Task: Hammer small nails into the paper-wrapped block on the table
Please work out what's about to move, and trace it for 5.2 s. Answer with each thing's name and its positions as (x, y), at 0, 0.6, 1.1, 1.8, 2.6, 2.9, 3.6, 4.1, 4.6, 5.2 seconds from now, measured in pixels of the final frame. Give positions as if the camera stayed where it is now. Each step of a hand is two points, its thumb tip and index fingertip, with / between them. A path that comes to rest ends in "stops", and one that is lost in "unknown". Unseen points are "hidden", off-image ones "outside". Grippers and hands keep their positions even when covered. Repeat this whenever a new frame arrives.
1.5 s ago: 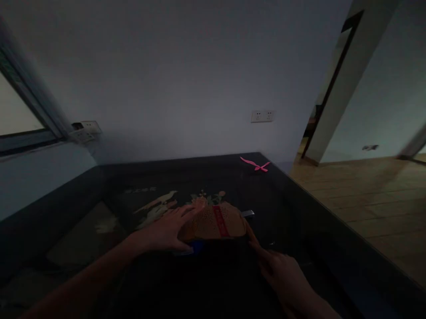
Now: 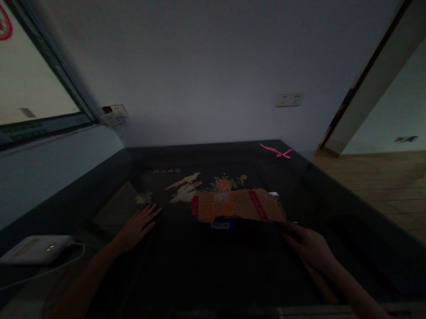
left hand: (155, 223)/(161, 210) (190, 261)/(205, 240) (233, 279)/(252, 259) (238, 281)/(245, 250) (220, 223)/(223, 189) (219, 228)/(223, 193) (201, 227)/(208, 209) (202, 267)/(211, 267) (204, 267)/(205, 269) (200, 262)/(208, 258)

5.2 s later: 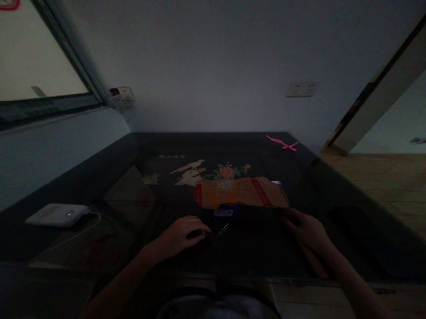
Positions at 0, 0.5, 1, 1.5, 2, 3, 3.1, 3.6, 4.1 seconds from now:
wooden-handled hammer: (299, 240) (299, 240) (305, 242) (308, 217) (299, 215) (243, 220) (242, 224) (246, 223) (248, 220)
small metal nail: (206, 234) (213, 174) (209, 179) (209, 179) (210, 182) stops
left hand: (203, 236)/(210, 233) (212, 174)/(210, 173) (208, 178)/(207, 178) (208, 179)/(207, 178) (209, 181)/(209, 180) (210, 183)/(210, 184) stops
right hand: (285, 218)/(281, 210) (286, 218)/(282, 211) (292, 222)/(289, 210) (299, 212)/(298, 208) (296, 211)/(283, 196) (238, 222)/(234, 201) (238, 226)/(233, 208) (239, 227)/(236, 206) (242, 229)/(238, 208)

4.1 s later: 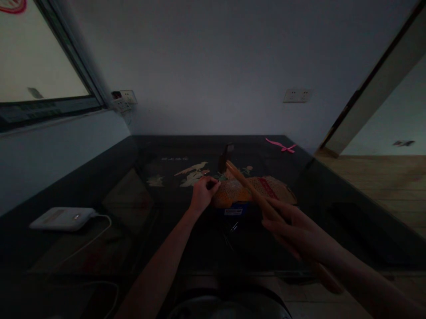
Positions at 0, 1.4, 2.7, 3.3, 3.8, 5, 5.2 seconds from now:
wooden-handled hammer: (270, 211) (265, 219) (269, 216) (265, 222) (267, 220) (283, 231) (293, 234)
right hand: (259, 222)/(251, 205) (257, 227)/(248, 209) (257, 225)/(249, 205) (257, 228)/(249, 209) (256, 227)/(248, 208) (278, 241)/(269, 219) (289, 247)/(279, 224)

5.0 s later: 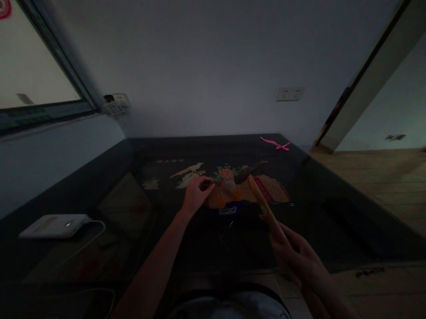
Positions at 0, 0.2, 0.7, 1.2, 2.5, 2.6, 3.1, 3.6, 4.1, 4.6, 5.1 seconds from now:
wooden-handled hammer: (276, 229) (285, 231) (298, 240) (306, 245) (289, 236) (287, 236) (281, 232) (263, 215) (262, 220) stops
left hand: (213, 185)/(213, 183) (213, 185)/(213, 178) (220, 243)/(225, 240) (227, 243)/(224, 246) (217, 182)/(217, 180) stops
right hand: (270, 239)/(262, 217) (280, 244)/(272, 222) (293, 255)/(284, 230) (300, 259)/(292, 236) (285, 253)/(281, 228) (284, 253)/(280, 228) (276, 249)/(270, 224) (252, 223)/(244, 203) (250, 225)/(242, 206) (251, 227)/(245, 206) (252, 226)/(246, 205)

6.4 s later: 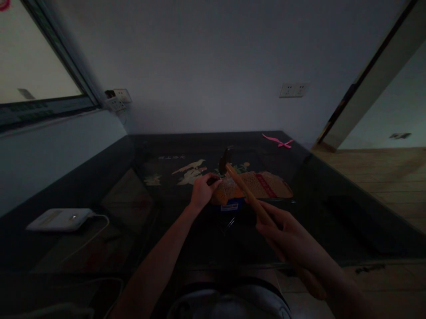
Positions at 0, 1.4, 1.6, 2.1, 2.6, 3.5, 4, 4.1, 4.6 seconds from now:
wooden-handled hammer: (264, 216) (265, 216) (263, 216) (261, 219) (264, 218) (268, 219) (297, 231) (301, 232) (312, 237)
left hand: (220, 181)/(219, 180) (219, 182)/(219, 181) (220, 182)/(219, 180) (220, 182)/(219, 181) (219, 182)/(219, 180) (220, 181)/(220, 180) (221, 181)/(220, 177) (218, 178)/(217, 171) (219, 232)/(222, 231)
right hand: (253, 225)/(246, 203) (253, 224)/(247, 202) (254, 226)/(246, 203) (251, 226)/(245, 204) (253, 226)/(246, 204) (260, 229)/(253, 205) (291, 239)/(281, 216) (296, 242)/(285, 219) (308, 250)/(299, 227)

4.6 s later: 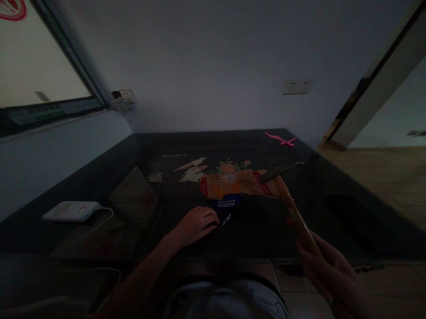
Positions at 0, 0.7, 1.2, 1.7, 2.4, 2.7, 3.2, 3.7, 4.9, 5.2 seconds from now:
wooden-handled hammer: (304, 233) (305, 235) (293, 229) (279, 218) (259, 200) (259, 207) (262, 211) (264, 210) (260, 211) (260, 213)
small metal nail: hidden (216, 223) (218, 168) (221, 174) stops
left hand: (215, 227)/(219, 225) (210, 226)/(218, 223) (217, 167)/(217, 166) (220, 175)/(220, 174) stops
right hand: (299, 245)/(293, 223) (301, 251)/(297, 231) (289, 245)/(284, 224) (271, 228)/(266, 209) (248, 207)/(243, 190) (249, 212)/(243, 196) (250, 216)/(245, 198) (252, 216)/(248, 198) (249, 218)/(246, 198) (248, 218)/(245, 200)

